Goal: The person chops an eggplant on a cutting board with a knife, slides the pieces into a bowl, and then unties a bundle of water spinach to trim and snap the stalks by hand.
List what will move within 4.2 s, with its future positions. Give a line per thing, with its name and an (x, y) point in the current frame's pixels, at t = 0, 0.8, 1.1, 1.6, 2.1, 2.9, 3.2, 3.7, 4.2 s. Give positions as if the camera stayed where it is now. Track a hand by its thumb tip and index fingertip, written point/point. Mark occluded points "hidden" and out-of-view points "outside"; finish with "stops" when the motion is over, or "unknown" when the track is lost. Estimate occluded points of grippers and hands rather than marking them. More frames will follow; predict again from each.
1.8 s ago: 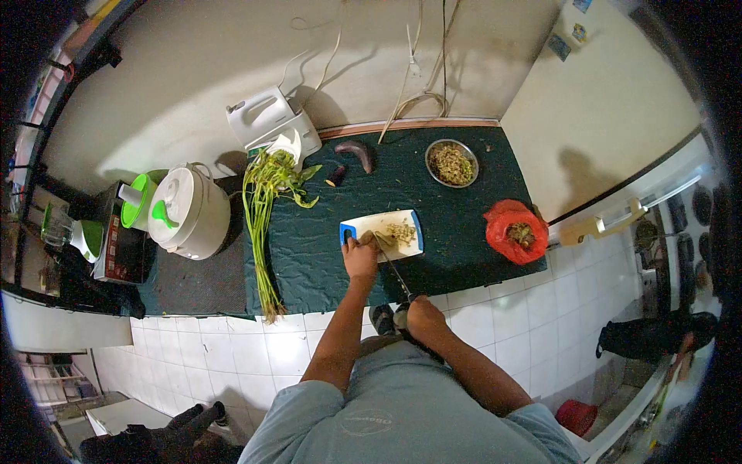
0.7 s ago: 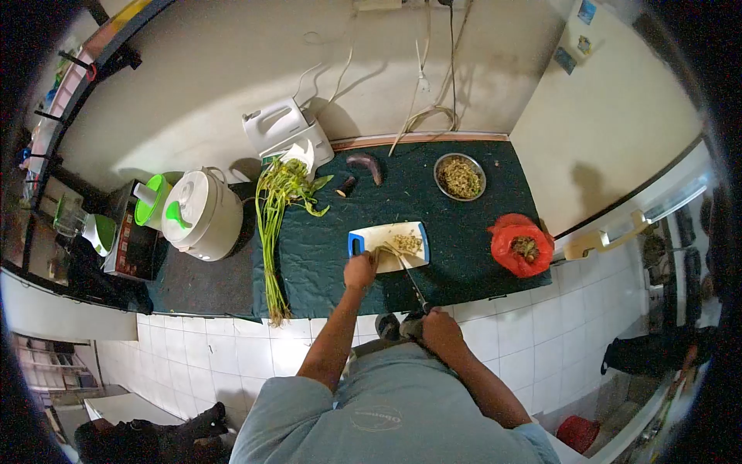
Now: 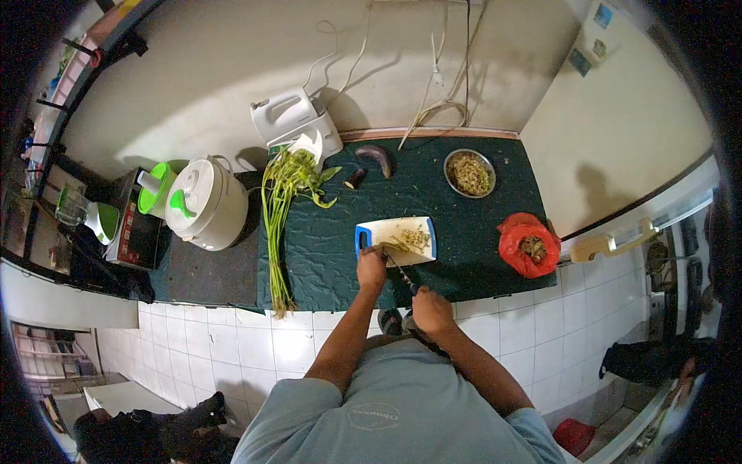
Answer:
kitchen knife with black handle: (402, 273) (405, 277) (411, 287) (429, 285) (456, 266) (457, 256) (457, 260) (463, 261) (461, 254)
bunch of thin eggplant strips: (388, 246) (388, 246) (389, 247) (393, 245) (398, 234) (384, 238) stops
left hand: (385, 255)/(382, 254) (379, 251)/(379, 251) (381, 254)/(378, 252) (386, 256)/(389, 250) (398, 247)/(403, 241) (405, 243)/(402, 240) (406, 244)/(404, 240) (411, 246)/(407, 244) (413, 246)/(407, 243)
right hand: (419, 301)/(422, 300) (424, 305)/(426, 304) (428, 321)/(432, 316) (447, 314)/(455, 311) (470, 293)/(481, 291) (473, 282)/(482, 281) stops

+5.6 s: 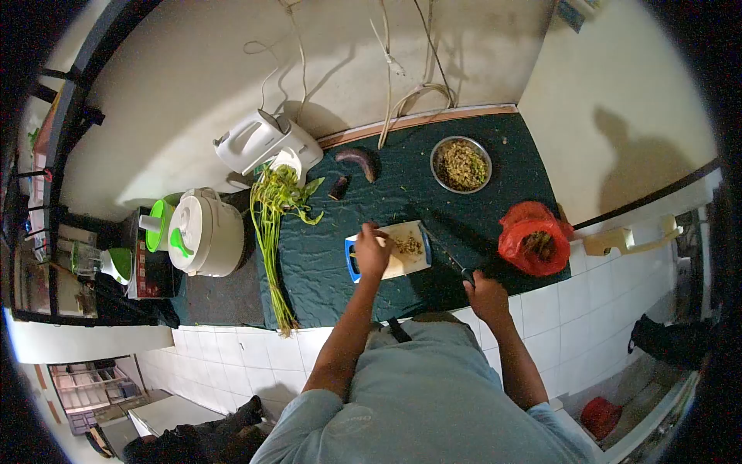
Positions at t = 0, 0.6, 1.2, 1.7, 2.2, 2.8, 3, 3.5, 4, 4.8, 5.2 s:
kitchen knife with black handle: (450, 258) (430, 270) (425, 269) (432, 225) (473, 193) (465, 185) (445, 192) (472, 184) (473, 173) (476, 182) (433, 246)
white cutting board with blue ends: (388, 251) (388, 250) (390, 254) (399, 206) (414, 183) (422, 185) (427, 185) (427, 187) (426, 185) (418, 195) (388, 245)
bunch of thin eggplant strips: (369, 239) (365, 255) (369, 263) (378, 218) (396, 190) (407, 191) (411, 191) (409, 193) (410, 194) (396, 202) (370, 252)
pile of diced eggplant: (408, 246) (407, 245) (408, 243) (421, 188) (470, 160) hidden hidden hidden hidden hidden hidden
left hand: (389, 239)/(378, 227) (353, 268)/(346, 264) (356, 267)/(355, 268) (367, 227)/(366, 225) (382, 195)/(380, 198) (392, 197)/(388, 199) (397, 198)/(393, 198) (394, 201)/(390, 201) (394, 201)/(390, 199) (381, 209)/(380, 206) (354, 258)/(349, 256)
right hand: (467, 283)/(477, 280) (452, 296)/(463, 292) (446, 294)/(458, 291) (457, 258)/(468, 256) (483, 220)/(493, 222) (472, 211)/(481, 216) (458, 224)/(467, 231) (479, 209)/(490, 212) (484, 195)/(492, 187) (481, 206)/(489, 196) (457, 275)/(463, 265)

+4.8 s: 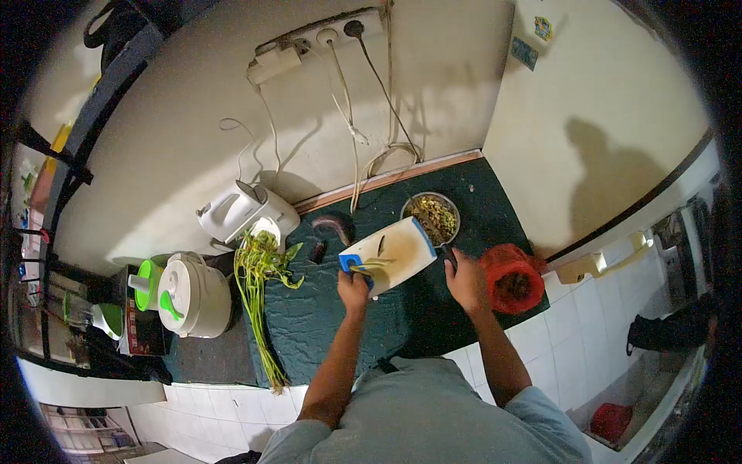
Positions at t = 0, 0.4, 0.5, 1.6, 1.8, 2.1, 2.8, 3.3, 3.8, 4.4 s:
kitchen knife with black handle: (442, 240) (407, 303) (402, 306) (414, 312) (410, 312) (406, 309) (405, 307) (402, 301) (401, 297) (399, 294)
white cutting board with blue ends: (390, 256) (368, 303) stops
bunch of thin eggplant strips: (370, 266) (351, 312) (350, 311) (359, 306) stops
left hand: (356, 273)/(355, 270) (336, 319)/(332, 317) (337, 320)/(330, 316) (383, 300)/(383, 292) (382, 303)/(381, 293) (377, 299)/(375, 292) (375, 297)/(372, 293) (375, 300)/(376, 296) (375, 302)/(378, 298) (374, 298)/(372, 295)
right hand: (448, 262)/(455, 251) (432, 328)/(438, 317) (430, 332)/(435, 322) (434, 337)/(441, 328) (422, 337)/(430, 330) (413, 335)/(423, 330) (418, 333)/(427, 328) (410, 321)/(419, 318) (409, 324)/(417, 309) (406, 324)/(413, 309)

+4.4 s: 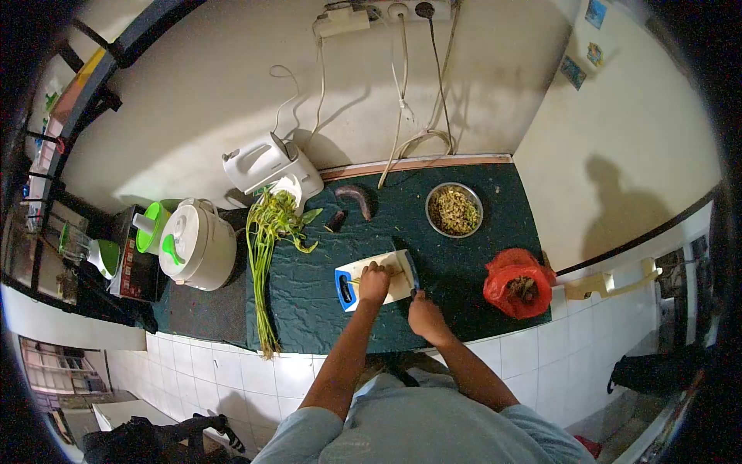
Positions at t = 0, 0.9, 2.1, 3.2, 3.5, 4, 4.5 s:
kitchen knife with black handle: (414, 275) (405, 281) (393, 281) (394, 286) (390, 277) (391, 286) (390, 284)
left hand: (387, 275)/(386, 272) (383, 289)/(384, 277) (385, 303)/(388, 288) (386, 300)/(388, 285) stops
right hand: (416, 306)/(424, 293) (411, 310)/(416, 305) (402, 309)/(409, 302) (398, 320)/(405, 309) (398, 310)/(404, 304) (397, 315)/(403, 308) (399, 313)/(405, 311)

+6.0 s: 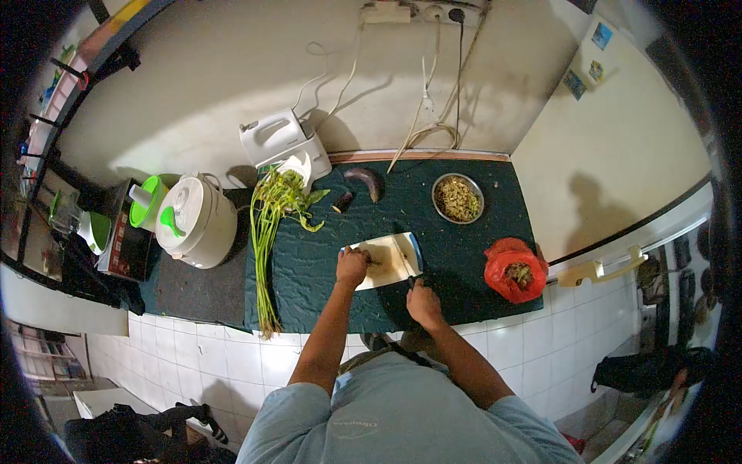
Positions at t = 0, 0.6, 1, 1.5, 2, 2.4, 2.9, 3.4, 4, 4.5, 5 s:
kitchen knife with black handle: (405, 262) (408, 259) (403, 261) (401, 259) (397, 255) (398, 257) (395, 256) (392, 251) (393, 260) (392, 261) (389, 253)
bunch of thin eggplant strips: (365, 259) (376, 254) (375, 256) (375, 255) (377, 254) (378, 253) (377, 254) (377, 253) (380, 255) (374, 254) (374, 254)
left hand: (364, 261)/(365, 259) (388, 259)/(386, 258) (385, 264)/(387, 260) (383, 256)/(382, 250) (380, 259)/(380, 250) (379, 258)/(378, 249) (380, 258)/(376, 249) (380, 257)/(377, 250) (386, 259)/(378, 247) (377, 254)/(371, 246) (380, 256)/(370, 245)
right hand: (410, 291)/(419, 286) (413, 282)/(423, 284) (407, 283)/(415, 284) (405, 285)/(414, 285) (403, 281)/(410, 282) (403, 281)/(410, 282) (402, 280)/(409, 281) (399, 275)/(407, 276) (399, 284)/(406, 284) stops

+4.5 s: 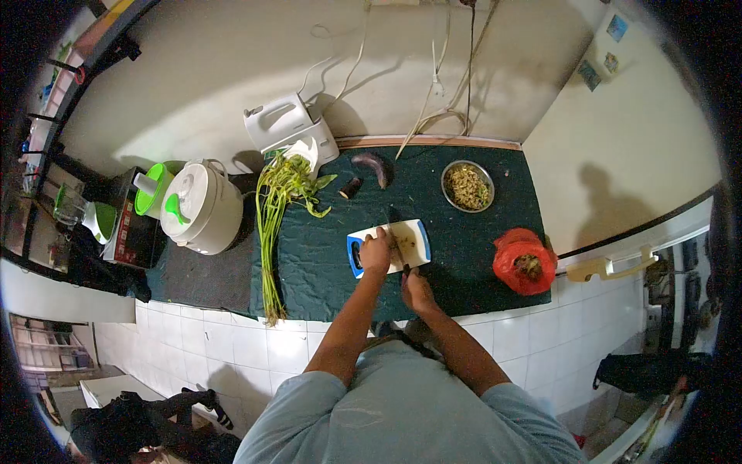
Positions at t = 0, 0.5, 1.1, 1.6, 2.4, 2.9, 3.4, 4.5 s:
bunch of thin eggplant strips: (381, 241) (381, 241) (381, 242) (379, 244) (368, 250) (378, 238) (374, 243) (384, 244)
left hand: (384, 241)/(379, 233) (387, 243)/(377, 232) (387, 239)/(378, 233) (386, 243)/(376, 235) (358, 253)/(358, 246) (385, 244)/(387, 238) (381, 253)/(383, 248) (393, 248)/(395, 244)
right hand: (406, 272)/(411, 274) (403, 268)/(410, 270) (399, 271)/(405, 274) (402, 275)/(403, 280) (398, 276)/(408, 277) (418, 285)/(426, 288) (416, 292)/(426, 294) (410, 269)/(418, 271)

